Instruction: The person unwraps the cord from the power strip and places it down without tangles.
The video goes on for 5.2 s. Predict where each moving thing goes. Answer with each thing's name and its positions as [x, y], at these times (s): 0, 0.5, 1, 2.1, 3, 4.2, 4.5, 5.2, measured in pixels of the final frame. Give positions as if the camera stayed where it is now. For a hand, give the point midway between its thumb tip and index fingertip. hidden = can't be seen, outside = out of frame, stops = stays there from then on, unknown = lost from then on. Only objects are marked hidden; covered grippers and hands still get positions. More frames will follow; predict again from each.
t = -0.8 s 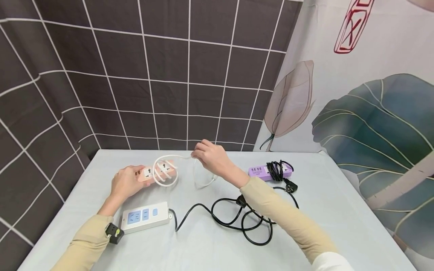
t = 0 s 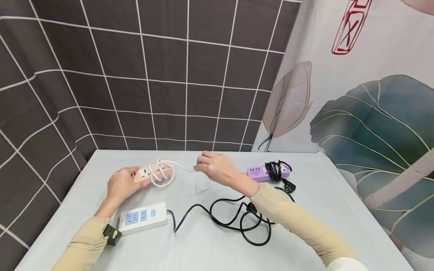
right hand: [199, 167] [203, 173] [208, 175] [210, 180] [179, 170] [193, 182] [197, 175] [202, 164]

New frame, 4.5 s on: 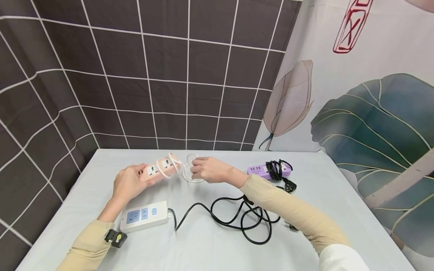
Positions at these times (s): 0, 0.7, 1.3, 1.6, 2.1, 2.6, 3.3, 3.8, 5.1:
right hand: [198, 174] [203, 163] [205, 163] [206, 171] [212, 177] [222, 176] [216, 167] [200, 160] [201, 160]

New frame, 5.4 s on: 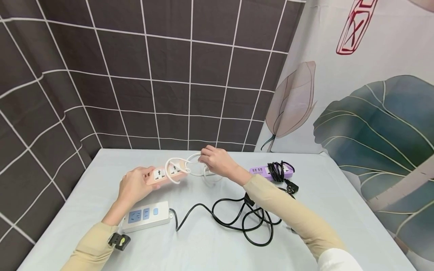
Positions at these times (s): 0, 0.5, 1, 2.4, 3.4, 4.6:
pink power strip with white cord: [165, 174] [161, 175] [156, 174] [157, 168] [148, 178] [127, 178]
left hand: [157, 177] [154, 178] [149, 176] [152, 171] [141, 180] [119, 183]
right hand: [202, 160] [205, 164] [209, 171] [218, 154] [220, 150] [202, 171]

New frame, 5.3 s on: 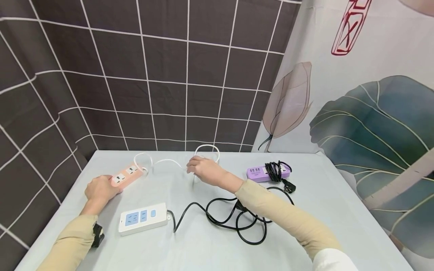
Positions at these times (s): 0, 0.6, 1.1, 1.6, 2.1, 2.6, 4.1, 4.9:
left hand: [116, 185] [115, 185] [115, 185] [126, 167] [181, 158] [223, 162] [261, 163] [261, 175]
right hand: [194, 173] [198, 172] [207, 177] [223, 178] [239, 182] [270, 183] [298, 157] [293, 169]

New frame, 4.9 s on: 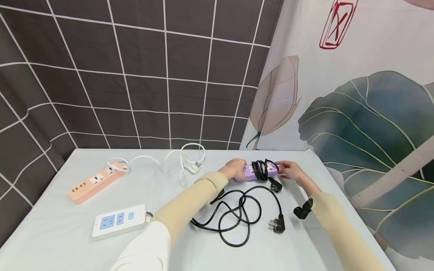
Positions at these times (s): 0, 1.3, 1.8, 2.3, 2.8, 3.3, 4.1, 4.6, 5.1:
purple power strip with black cord: [256, 172] [256, 170] [258, 169] [253, 169] [252, 173] [250, 172] [244, 167] stops
left hand: [247, 174] [250, 172] [250, 170] [247, 171] [245, 174] [243, 173] [240, 171] stops
right hand: [281, 168] [276, 178] [272, 174] [271, 169] [272, 162] [275, 160] [273, 166] [278, 174] [283, 178]

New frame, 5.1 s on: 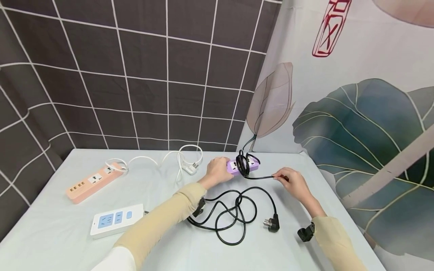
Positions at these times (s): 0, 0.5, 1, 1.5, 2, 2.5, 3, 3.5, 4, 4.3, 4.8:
right hand: [278, 178] [277, 178] [280, 178] [280, 180] [285, 183] [278, 185] [268, 167] [261, 152] [251, 155] [251, 157] [253, 159]

